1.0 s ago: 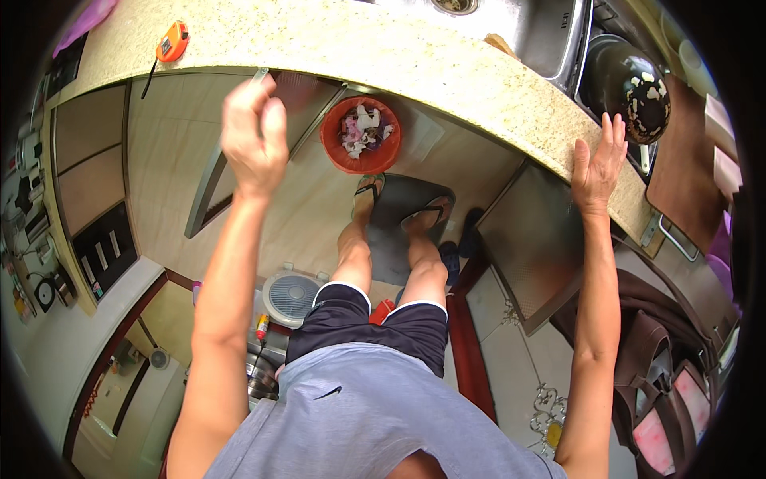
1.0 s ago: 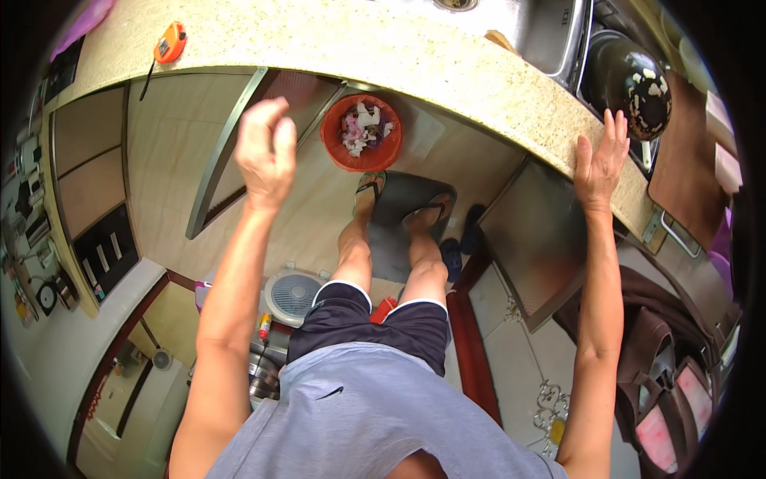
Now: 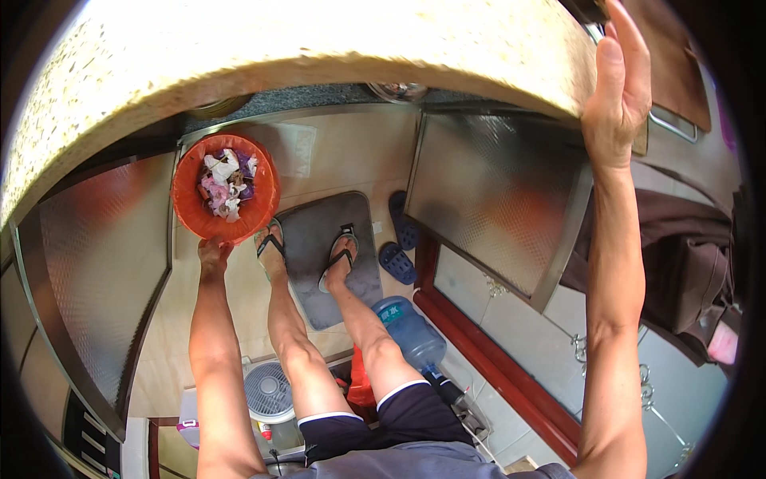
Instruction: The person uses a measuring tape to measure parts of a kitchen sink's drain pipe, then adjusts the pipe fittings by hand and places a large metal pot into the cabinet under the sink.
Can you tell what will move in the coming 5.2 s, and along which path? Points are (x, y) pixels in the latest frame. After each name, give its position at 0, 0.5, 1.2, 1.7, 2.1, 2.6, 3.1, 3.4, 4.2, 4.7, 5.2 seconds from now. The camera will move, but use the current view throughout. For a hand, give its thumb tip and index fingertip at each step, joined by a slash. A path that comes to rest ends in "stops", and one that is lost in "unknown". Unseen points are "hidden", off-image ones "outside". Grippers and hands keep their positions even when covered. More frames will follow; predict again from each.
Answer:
orange trash bin: (225, 188) (278, 220) (319, 269) (341, 253) (393, 209) (426, 170) stops
frosted glass cabinet door: (497, 201) (515, 199) (499, 200) (481, 168) (475, 138) (466, 103) (466, 103) (473, 106) (499, 119) (515, 134) (515, 134)
brown apron: (670, 269) (670, 269) (670, 269) (670, 269) (670, 269) (670, 269) (621, 274) (624, 281) (625, 234) (628, 225) (628, 225)
left hand: (217, 232)/(210, 231) (247, 264)/(237, 253) (257, 309)/(249, 291) (265, 280)/(258, 260) (319, 211)/(313, 201) (356, 178)/(343, 168) (373, 155)/(339, 127) (399, 106)/(383, 96) (399, 115)/(379, 108) (366, 134)/(324, 97) (98, 376)/(97, 383)
right hand: (604, 47)/(611, 8) (570, 293)/(555, 298) (552, 279)/(536, 287) (611, 198)/(553, 218) (593, 185)/(550, 186) (518, 246)/(510, 236) (557, 215)/(559, 227) (559, 217)/(559, 225) (633, 273)/(613, 257) (586, 259)/(585, 248) (552, 304)/(555, 288)

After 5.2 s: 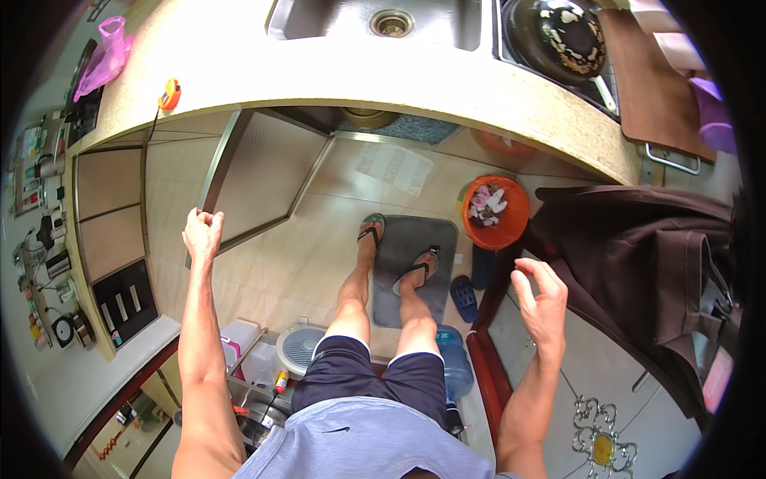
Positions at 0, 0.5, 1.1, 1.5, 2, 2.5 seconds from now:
frosted glass cabinet door: (257, 177) (298, 193) (356, 159) (360, 153) stops
left hand: (219, 214)/(210, 221) (276, 234)/(270, 241) (382, 189)/(384, 190) (388, 177)/(392, 176) (379, 184)/(387, 179) (374, 186)/(385, 179)
right hand: (518, 274)/(522, 262) (553, 150)/(539, 170) (541, 144)/(530, 155) (535, 143)/(525, 153) (533, 149)/(524, 161) (531, 146)/(521, 159)

